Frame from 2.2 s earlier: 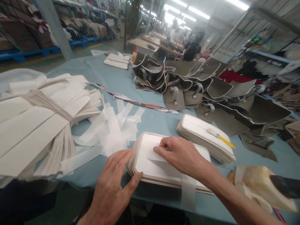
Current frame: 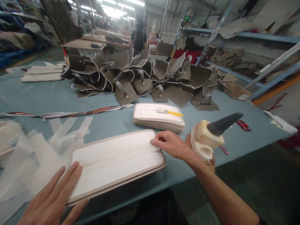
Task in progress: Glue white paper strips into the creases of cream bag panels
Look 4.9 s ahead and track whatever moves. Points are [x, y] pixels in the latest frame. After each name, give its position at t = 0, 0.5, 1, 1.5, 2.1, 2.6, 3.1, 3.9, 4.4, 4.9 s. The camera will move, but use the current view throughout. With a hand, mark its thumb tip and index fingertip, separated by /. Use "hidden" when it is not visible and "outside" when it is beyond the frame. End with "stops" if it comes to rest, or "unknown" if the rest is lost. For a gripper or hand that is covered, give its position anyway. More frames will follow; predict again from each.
right hand: [153, 142]/[157, 147] [153, 143]/[158, 146] [160, 140]/[159, 135] [141, 172]/[142, 151] [142, 170]/[144, 151] [141, 170]/[143, 151] [144, 169]/[147, 151] [112, 187]/[120, 156] [148, 168]/[156, 143] [179, 114]/[176, 109]

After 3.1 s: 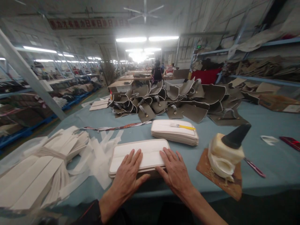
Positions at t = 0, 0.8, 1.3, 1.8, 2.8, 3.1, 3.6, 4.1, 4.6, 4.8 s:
yellow-handled glue brush: [183, 127] [183, 127] [183, 127] [183, 127] [177, 118] [173, 116] [164, 118] [164, 120] [186, 119] [194, 120]
left hand: [147, 176]/[143, 154] [133, 175]/[127, 156] unknown
right hand: [158, 164]/[161, 153] [136, 172]/[141, 154] [161, 164]/[166, 146] [190, 127]/[188, 123] [176, 115]/[178, 118] [171, 111]/[172, 117] [163, 113]/[164, 118] [164, 117]/[164, 120] [188, 116]/[187, 119] [196, 117]/[195, 120]

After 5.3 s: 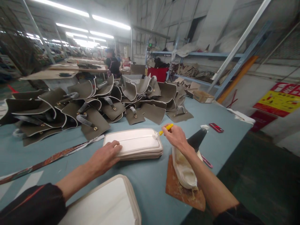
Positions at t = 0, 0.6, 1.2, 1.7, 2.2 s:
yellow-handled glue brush: [163, 131] [169, 140] [145, 140] [147, 143] [147, 143]
cream bag panel: [133, 141] [132, 140] [117, 123] [97, 159] [43, 216]
left hand: [116, 157]/[121, 153] [116, 153]/[118, 153] [92, 140]/[93, 144] [33, 207]/[45, 208] unknown
right hand: [164, 128]/[164, 132] [169, 136]/[166, 139] [145, 134]/[145, 140] [134, 164]/[132, 170] outside

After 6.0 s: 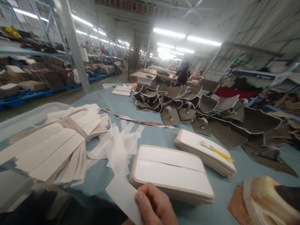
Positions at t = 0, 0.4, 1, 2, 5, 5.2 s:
white paper strip: hidden [178, 181] [182, 182] [179, 184] [159, 164] [159, 164]

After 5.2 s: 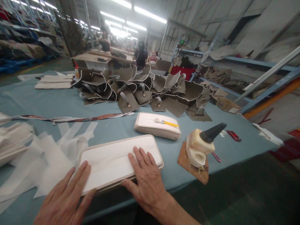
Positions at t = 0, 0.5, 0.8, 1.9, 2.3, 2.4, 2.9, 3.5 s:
right hand: [121, 181]/[128, 155] [144, 168]/[150, 151] [145, 166]/[150, 150] [120, 178]/[121, 157] [149, 151]/[149, 136] [168, 132]/[167, 125] [173, 125]/[172, 124] [173, 121]/[173, 121]

